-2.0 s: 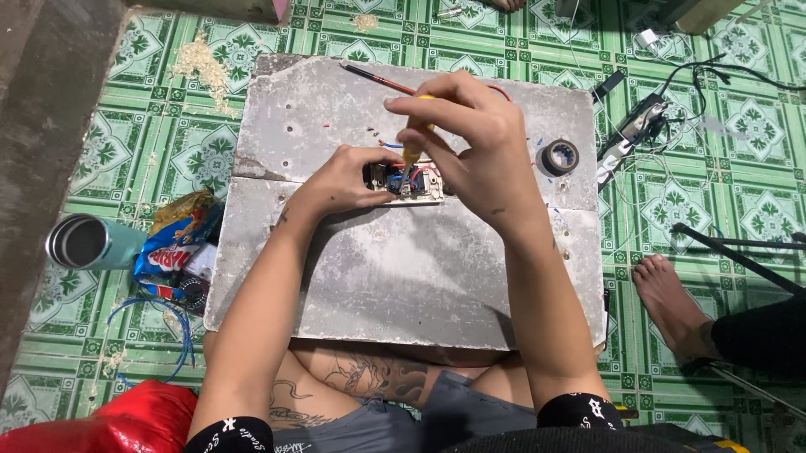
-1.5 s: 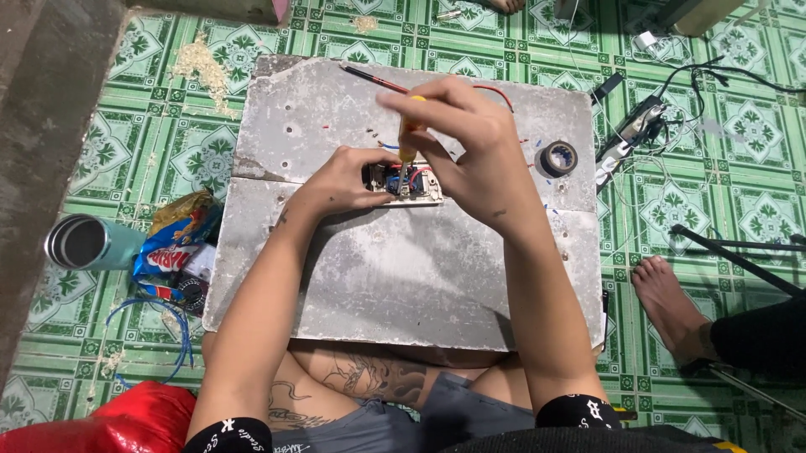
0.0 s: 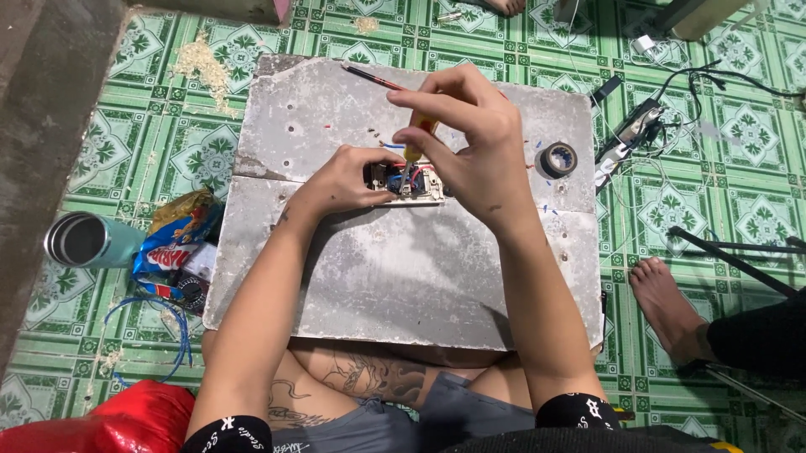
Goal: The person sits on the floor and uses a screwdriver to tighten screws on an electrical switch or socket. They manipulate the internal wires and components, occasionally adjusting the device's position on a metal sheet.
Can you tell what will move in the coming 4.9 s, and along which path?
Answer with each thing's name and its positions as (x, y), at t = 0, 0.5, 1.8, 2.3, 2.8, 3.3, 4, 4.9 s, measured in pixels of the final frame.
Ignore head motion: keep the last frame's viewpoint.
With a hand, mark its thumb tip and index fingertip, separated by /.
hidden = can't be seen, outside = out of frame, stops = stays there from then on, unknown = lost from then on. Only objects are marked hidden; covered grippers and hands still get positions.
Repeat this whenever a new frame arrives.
right hand: (399, 138)/(391, 100) (391, 148)/(382, 104) (424, 140)/(391, 110) (414, 140)/(398, 111) stops

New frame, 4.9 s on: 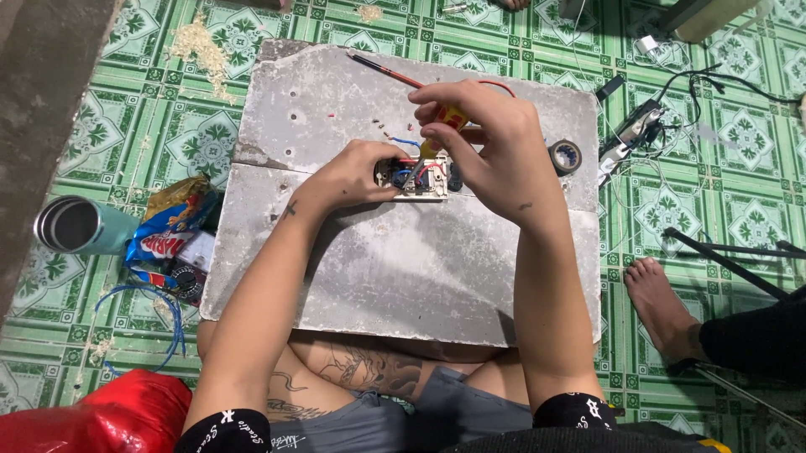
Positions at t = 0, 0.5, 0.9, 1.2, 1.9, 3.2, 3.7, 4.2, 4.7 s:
right hand: (426, 131)/(413, 96) (427, 130)/(412, 90) (428, 128)/(417, 94) (414, 137)/(417, 90) (438, 135)/(416, 64) (449, 126)/(426, 59) (451, 111)/(434, 57) (419, 129)/(410, 69) (418, 126)/(414, 83)

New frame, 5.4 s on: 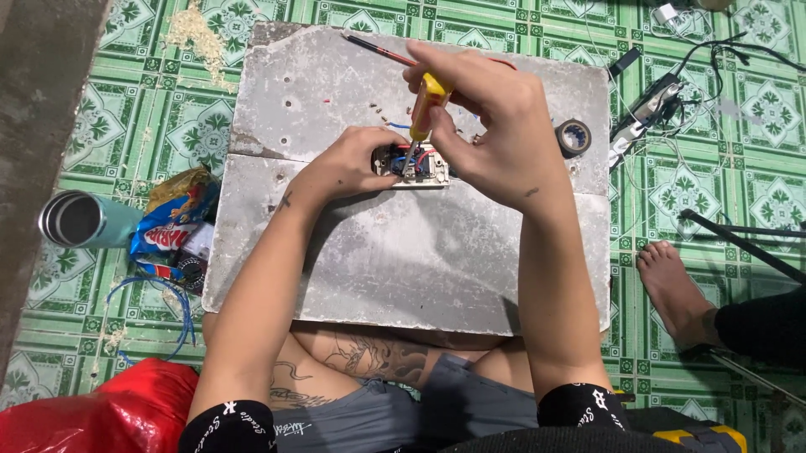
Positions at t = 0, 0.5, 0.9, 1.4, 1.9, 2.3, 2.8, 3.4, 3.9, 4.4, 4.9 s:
yellow and red screwdriver: (421, 123) (422, 121) (432, 120) (433, 119) (443, 120) (437, 120) (434, 123) (425, 125) (428, 122) stops
right hand: (431, 118)/(403, 45) (428, 104)/(402, 46) (441, 99)/(414, 40) (431, 121)/(416, 48) (451, 117)/(426, 59) (444, 108)/(429, 51) (427, 123)/(420, 65) (418, 127)/(411, 62) (436, 115)/(406, 70) (446, 105)/(424, 49) (430, 98)/(418, 49)

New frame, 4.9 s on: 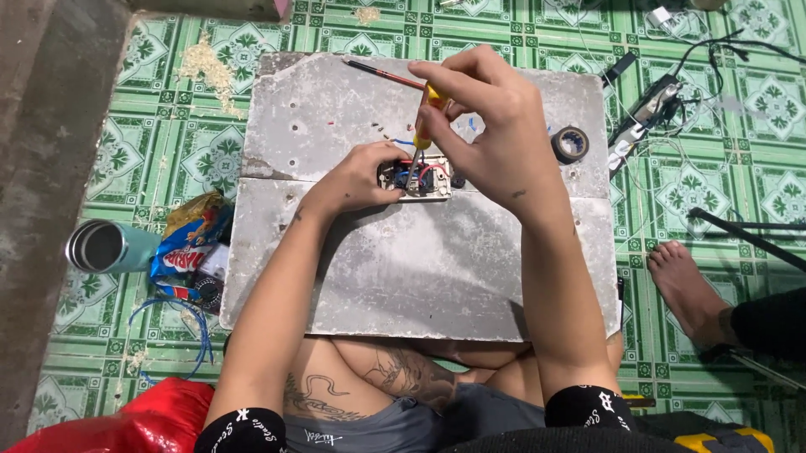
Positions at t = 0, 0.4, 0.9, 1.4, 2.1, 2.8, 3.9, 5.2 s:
right hand: (423, 111)/(408, 69) (442, 123)/(408, 75) (446, 121)/(409, 76) (429, 112)/(399, 63) (413, 108)/(395, 65) (421, 105)/(398, 50) (431, 97)/(415, 44) (425, 101)/(404, 45)

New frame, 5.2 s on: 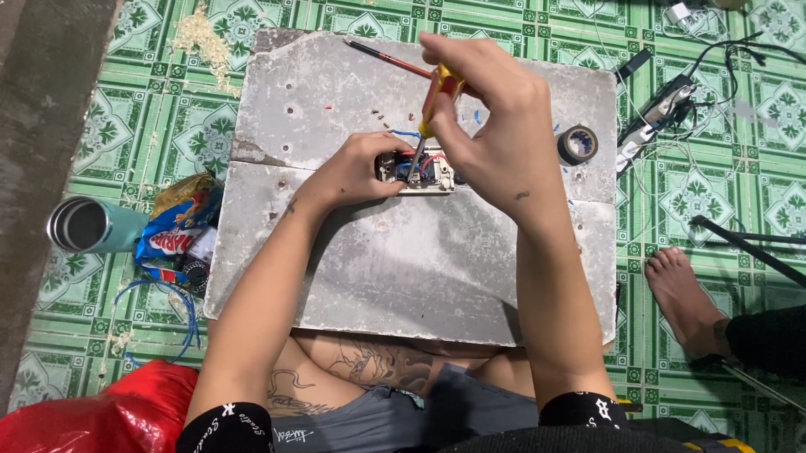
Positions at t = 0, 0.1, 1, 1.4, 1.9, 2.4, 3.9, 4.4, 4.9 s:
left hand: (398, 185)/(412, 155) (399, 184)/(411, 155) (400, 185)/(409, 155) (398, 184)/(410, 150) (407, 173)/(405, 157) (416, 174)/(431, 165) (421, 175)/(422, 170) (422, 176)/(427, 162) (420, 176)/(423, 171)
right hand: (438, 100)/(418, 36) (412, 101)/(412, 48) (400, 114)/(395, 73) (398, 110)/(395, 71) (398, 109)/(410, 44) (390, 115)/(394, 53) (422, 97)/(401, 54) (429, 89)/(414, 30) (421, 93)/(406, 38)

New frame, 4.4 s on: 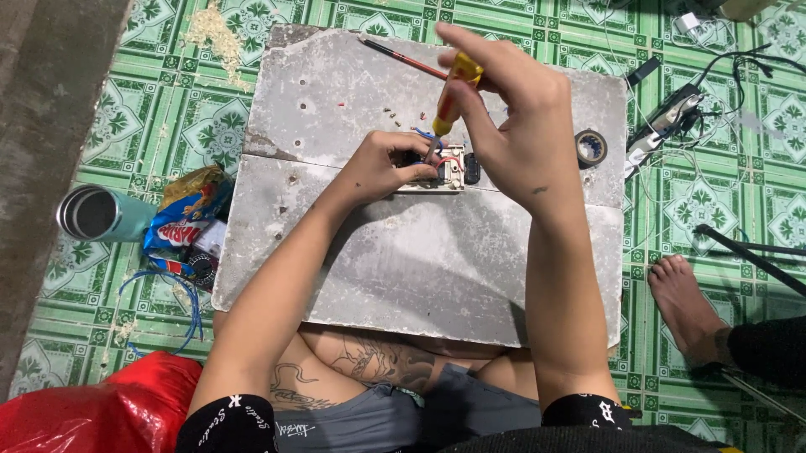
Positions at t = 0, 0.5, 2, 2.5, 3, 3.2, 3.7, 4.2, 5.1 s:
yellow and red screwdriver: (446, 116) (447, 120) (447, 124) (450, 123) (453, 122) (457, 119) (466, 136) (463, 135) (535, 271)
left hand: (433, 176)/(438, 162) (431, 175)/(434, 171) (407, 180)/(402, 162) (404, 185)/(396, 169) (412, 192)/(403, 165) (410, 189)/(403, 168) (400, 173)/(411, 155) (386, 117)/(418, 87) (462, 250)/(456, 238)
right hand: (449, 88)/(441, 29) (441, 92)/(431, 36) (433, 112)/(422, 56) (438, 103)/(426, 54) (440, 99)/(432, 51) (447, 99)/(440, 52) (459, 119)/(462, 56) (479, 154)/(517, 154) (581, 289)/(596, 288)

